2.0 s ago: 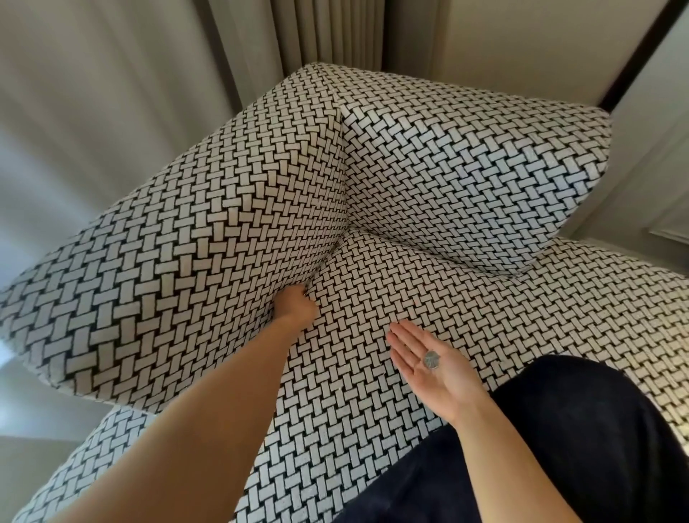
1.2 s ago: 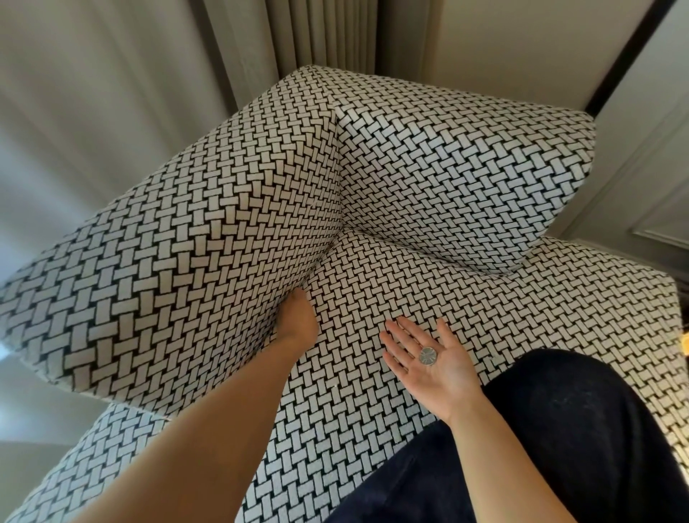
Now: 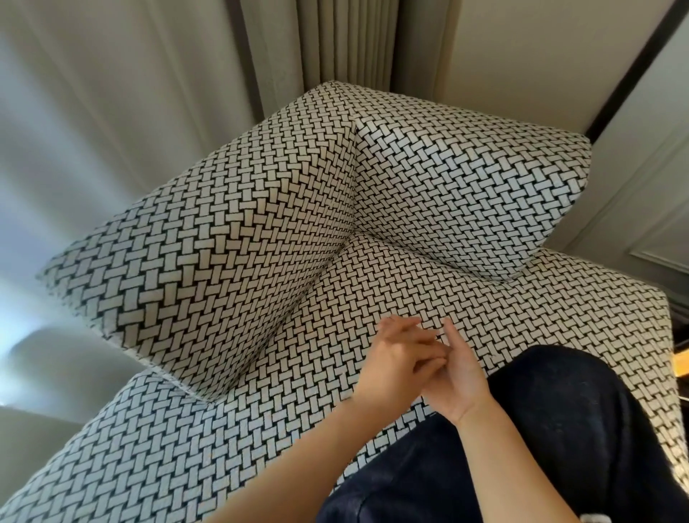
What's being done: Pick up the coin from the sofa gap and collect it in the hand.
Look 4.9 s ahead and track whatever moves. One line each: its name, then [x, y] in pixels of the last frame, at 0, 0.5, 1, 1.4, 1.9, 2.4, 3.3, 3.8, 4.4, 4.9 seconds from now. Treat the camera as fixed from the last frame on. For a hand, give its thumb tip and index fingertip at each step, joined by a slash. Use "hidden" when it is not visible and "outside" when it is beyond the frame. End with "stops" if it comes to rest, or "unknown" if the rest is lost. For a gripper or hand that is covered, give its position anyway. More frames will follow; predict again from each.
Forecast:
silver coin: [436, 356] [439, 361] [370, 360] [330, 321] [337, 316] [336, 321] [337, 320] [336, 320] [336, 323] [335, 306]
silver coin: [399, 345] [441, 356] [364, 358] [324, 321] [326, 317] [325, 321] [325, 320] [324, 320] [325, 324] [324, 306]
silver coin: hidden hidden hidden hidden hidden hidden [349, 272] [340, 307] [343, 323] [341, 306]
left hand: [436, 356]/[443, 350] [384, 342]/[405, 342] [353, 320]/[397, 322] [308, 293]/[349, 292] [322, 290]/[354, 290] [325, 289]/[352, 292] [324, 292]/[354, 296] [334, 294]/[353, 295] [332, 298]/[350, 297] [337, 284]/[353, 286]
right hand: [449, 318]/[393, 327] [447, 306]/[401, 311] [394, 301]/[360, 285] [445, 263]/[405, 269] [380, 245]/[365, 251] [329, 264]/[342, 232] [348, 268]/[346, 269] [338, 296]/[337, 293] [313, 271]/[339, 235] [325, 277]/[322, 258]

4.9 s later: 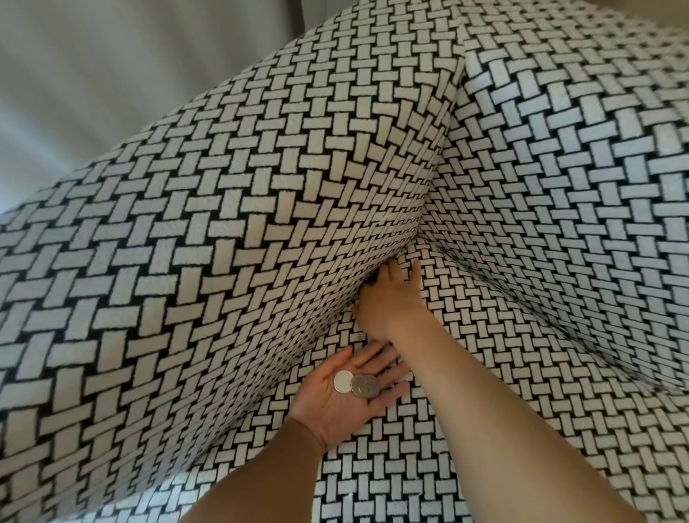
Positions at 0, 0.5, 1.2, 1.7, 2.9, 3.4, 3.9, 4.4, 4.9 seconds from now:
silver coin: hidden hidden hidden hidden hidden [444, 328] [372, 375] [376, 371] [376, 372]
left hand: [369, 358]/[396, 346] [371, 358]/[397, 348] [365, 352]/[388, 349] [363, 346]/[390, 339] [366, 348]/[391, 342] [364, 341]/[394, 341] [363, 340]/[393, 342] [370, 346]/[394, 344] [368, 348]/[392, 343]
right hand: [360, 305]/[362, 270] [366, 310]/[330, 307] [433, 279]/[456, 252] [420, 264]/[453, 244] [444, 268]/[444, 250] [446, 318]/[437, 307] [368, 363]/[359, 351] [452, 304]/[448, 281] [459, 302]/[506, 280]

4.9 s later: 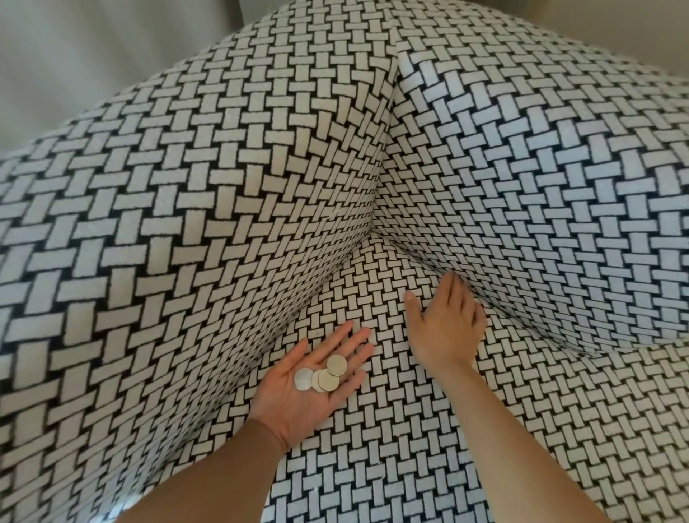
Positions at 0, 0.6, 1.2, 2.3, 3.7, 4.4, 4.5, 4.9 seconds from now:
left hand: [327, 343]/[351, 337] [328, 343]/[351, 337] [328, 345]/[349, 336] [323, 345]/[345, 331] [319, 346]/[346, 333] [316, 342]/[340, 328] stops
right hand: [411, 291]/[453, 268] [401, 289]/[451, 268] [397, 296]/[453, 261] [399, 282]/[448, 266] [415, 330]/[414, 301] [342, 333]/[340, 333] [345, 333]/[344, 328] [378, 339]/[368, 327]

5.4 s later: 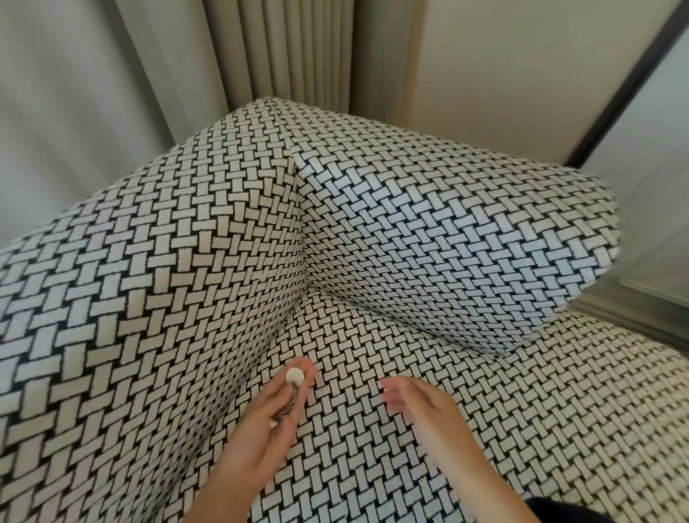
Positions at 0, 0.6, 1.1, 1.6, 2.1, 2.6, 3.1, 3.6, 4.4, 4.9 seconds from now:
silver coin: [295, 376] [330, 365] [356, 356] stops
silver coin: hidden hidden hidden hidden hidden hidden hidden hidden [383, 336] [370, 388]
left hand: [296, 389]/[311, 365] [340, 378]/[362, 330] [364, 416]/[332, 322] [357, 410]/[314, 344] [359, 408]/[318, 344] [358, 403]/[319, 342] [356, 402]/[318, 343] stops
right hand: [395, 381]/[378, 382] [461, 358]/[426, 355] [445, 341]/[424, 339] [389, 327]/[412, 313] [386, 321]/[409, 315] [386, 326]/[406, 318] [378, 324]/[407, 316] [371, 326]/[405, 318] [386, 330]/[380, 330] [364, 353]/[368, 352]

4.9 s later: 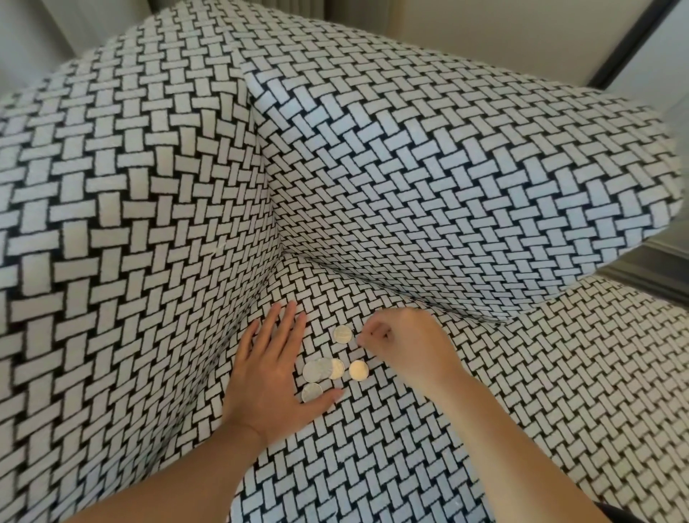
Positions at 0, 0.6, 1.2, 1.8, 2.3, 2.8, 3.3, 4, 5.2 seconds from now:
right hand: [351, 332]/[355, 329] [412, 306]/[437, 297] [411, 311]/[419, 302] [394, 299]/[423, 294] [391, 301]/[417, 293] [396, 304]/[396, 311] [383, 301]/[392, 280] [423, 325]/[437, 298] [377, 309]/[375, 292]

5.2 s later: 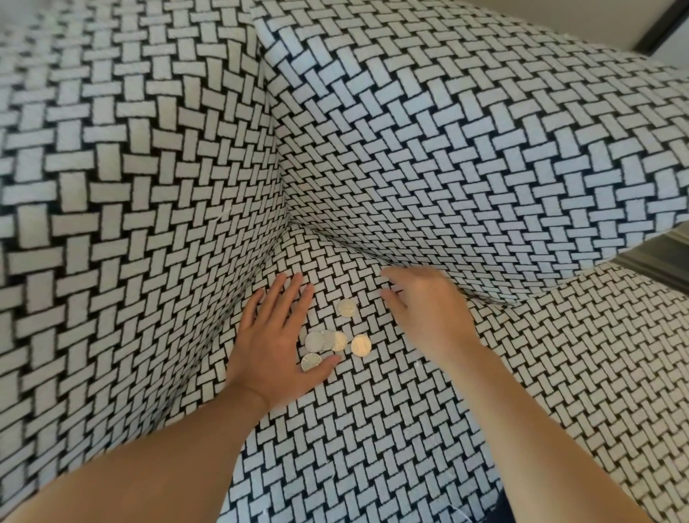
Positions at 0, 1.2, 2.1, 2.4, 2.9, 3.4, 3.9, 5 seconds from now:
silver coin: [311, 361] hidden [318, 426] outside [478, 481] [474, 473] [479, 482] [475, 495]
silver coin: hidden [483, 402] outside outside outside [504, 522] outside outside
left hand: [339, 347]/[308, 286] [323, 390]/[332, 345] [311, 436]/[319, 403] outside [386, 396]/[379, 341] [357, 394]/[379, 363] [343, 411]/[342, 374] [381, 418]/[367, 377]
right hand: [383, 284]/[382, 267] [480, 388]/[474, 384] outside/[507, 469] [549, 504]/[474, 460] [562, 489]/[472, 454] [560, 484]/[464, 445] [561, 492]/[468, 453] [582, 493]/[459, 456]

